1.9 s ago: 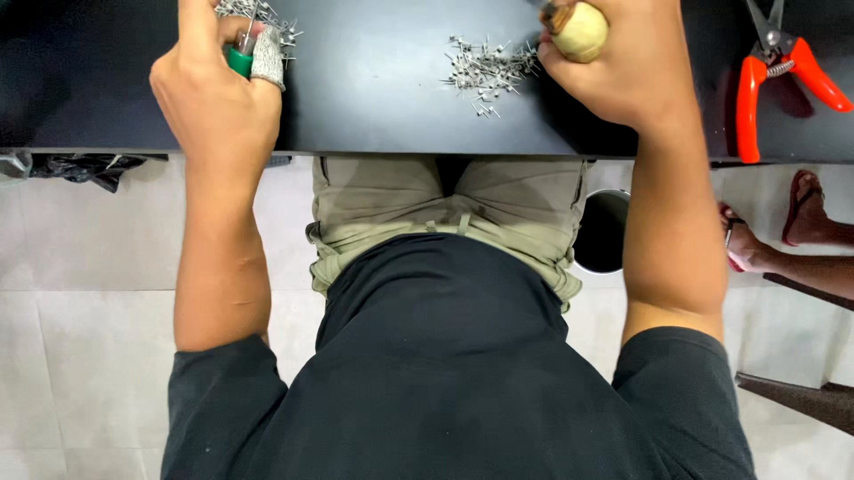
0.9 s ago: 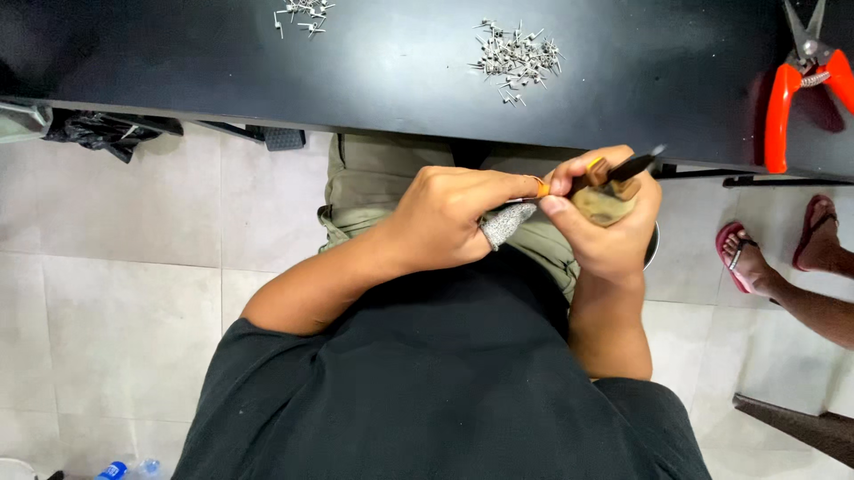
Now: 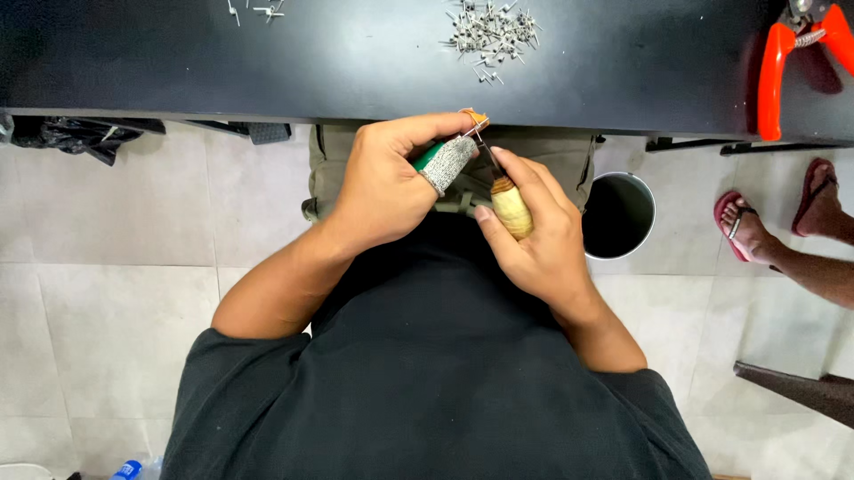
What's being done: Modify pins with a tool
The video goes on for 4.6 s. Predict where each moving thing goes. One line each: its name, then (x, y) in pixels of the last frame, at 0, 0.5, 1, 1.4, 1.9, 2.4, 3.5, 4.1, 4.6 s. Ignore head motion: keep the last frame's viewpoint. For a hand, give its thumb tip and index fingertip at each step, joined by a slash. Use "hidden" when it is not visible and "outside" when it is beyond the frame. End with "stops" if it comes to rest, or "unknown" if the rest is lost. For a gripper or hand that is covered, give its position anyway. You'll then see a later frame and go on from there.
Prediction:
tool with bulbous yellow handle: (507, 197) (508, 198) (505, 199) (504, 197) (505, 201) (499, 202) (504, 205) (505, 205) (529, 239)
small metal pin: (479, 127) (482, 119) (477, 128) (480, 127) (482, 137) (476, 132) (459, 145) hidden hidden
left hand: (471, 147)/(482, 123) (449, 130)/(469, 114) (456, 142)/(473, 128) (464, 143)/(479, 127) (459, 152)/(480, 131) (449, 145)/(468, 127) (455, 159)/(447, 132) (442, 161)/(442, 152) (435, 258)/(424, 259)
right hand: (480, 204)/(493, 150) (485, 200)/(495, 149) (481, 203)/(492, 152) (482, 201)/(493, 151) (482, 209)/(494, 158) (476, 210)/(486, 158) (482, 214)/(485, 163) (505, 195)/(493, 160) (509, 229)/(485, 230)

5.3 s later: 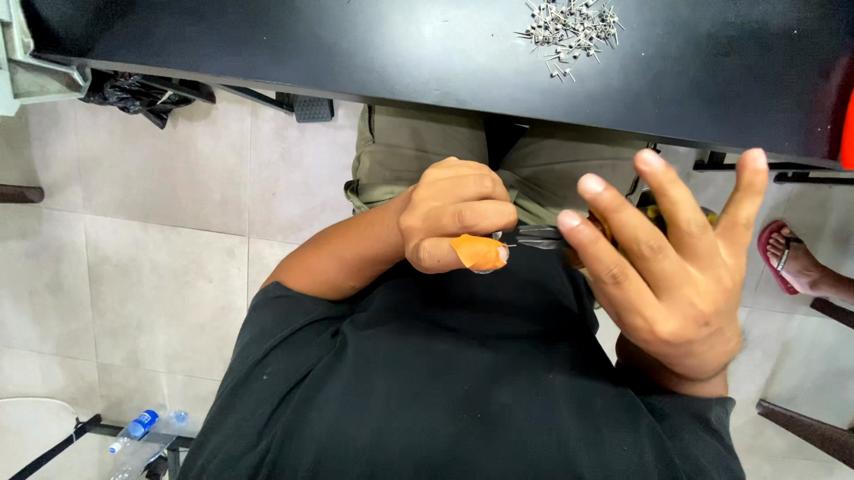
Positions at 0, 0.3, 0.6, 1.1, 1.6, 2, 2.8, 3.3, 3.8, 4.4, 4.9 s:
tool with bulbous yellow handle: (598, 233) (749, 138) (622, 89) (725, 8) (667, 169) (603, 170) (571, 198) stops
small green-handled tool: hidden hidden (319, 7) (466, 123) hidden hidden (498, 145) hidden hidden (497, 133) (500, 141)
small metal pin: hidden hidden hidden (643, 8) (592, 155) (568, 121) (556, 121) (548, 118) (554, 116) (556, 113) (557, 122)
left hand: (498, 243)/(489, 244) (445, 97)/(446, 75) (320, 4)/outside (496, 106)/(511, 73) (546, 157)/(588, 149) (543, 140)/(567, 123) (543, 136)/(558, 121) (536, 132)/(560, 113) (523, 125)/(549, 116) (539, 130)/(560, 108) (538, 139)/(559, 114)
right hand: (572, 225)/(567, 216) (673, 133)/(777, 60) (597, 97)/(615, 74) (646, 13)/outside (593, 157)/(638, 136) (561, 179)/(623, 114) (544, 198)/(563, 148) (548, 188)/(565, 142) (545, 193)/(564, 146) stops

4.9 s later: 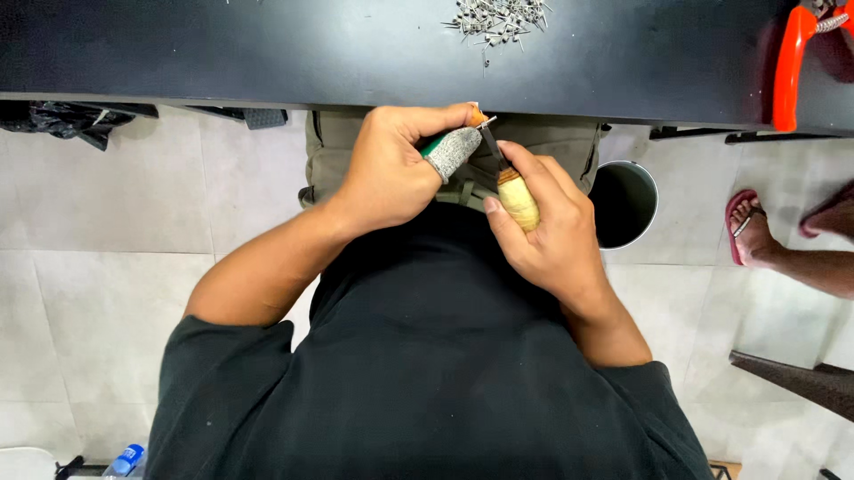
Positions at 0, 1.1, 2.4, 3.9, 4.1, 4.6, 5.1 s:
tool with bulbous yellow handle: (514, 191) (517, 196) (540, 255) outside stops
small green-handled tool: (434, 144) (453, 170) hidden (479, 197) (498, 186) (527, 177) (527, 177)
red-handled snips: (819, 24) (819, 24) (819, 24) (819, 24) outside (565, 193) (551, 190)
left hand: (473, 138)/(489, 112) (465, 137)/(472, 134) (442, 264)/(434, 269) (502, 171)/(525, 169) (521, 153)/(542, 153) (556, 100)/(544, 110) (554, 109)/(534, 117)
right hand: (490, 195)/(499, 143) (492, 202)/(498, 151) (524, 229)/(490, 237) (770, 30)/outside (817, 38)/outside (538, 232)/(595, 131) (526, 217)/(577, 130)

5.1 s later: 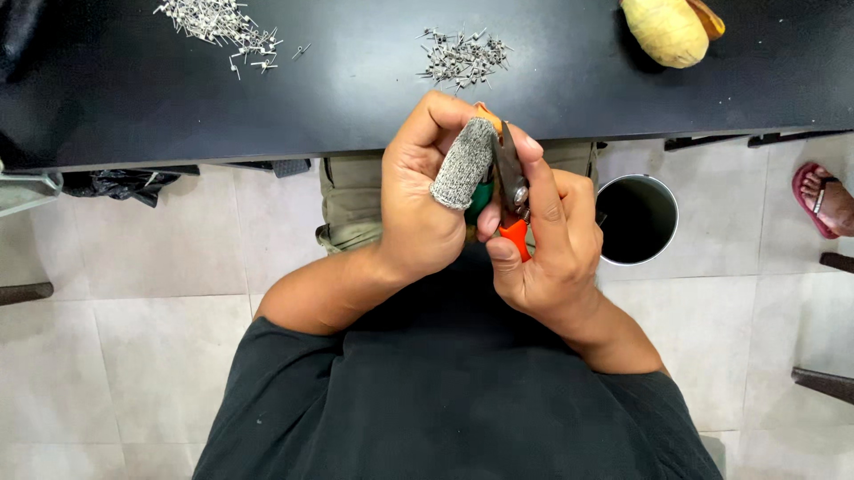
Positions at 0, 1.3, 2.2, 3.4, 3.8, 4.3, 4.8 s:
tool with bulbous yellow handle: (663, 24) outside (570, 66) (516, 168) (493, 205) stops
small green-handled tool: (480, 197) (192, 61) (394, 175) (425, 170) (414, 168) stops
red-handled snips: (515, 208) (781, 35) stops
left hand: (492, 138)/(481, 146) (219, 24)/outside (426, 166)/(427, 136) (466, 166)/(478, 140) (455, 159)/(461, 138) (445, 155)/(456, 133) (426, 153)/(450, 130)
right hand: (496, 234)/(534, 153) (615, 19)/outside (509, 84)/(540, 44) (482, 185)/(524, 110) (468, 214)/(480, 161) (473, 211)/(479, 161) (472, 206)/(476, 158)

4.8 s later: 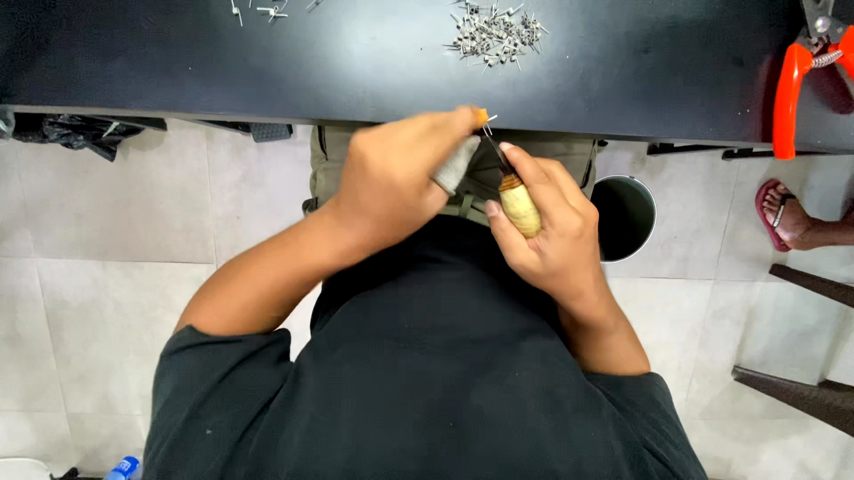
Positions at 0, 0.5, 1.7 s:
left hand: (453, 135)/(484, 113) (467, 139)/(488, 122) (448, 150)/(475, 140)

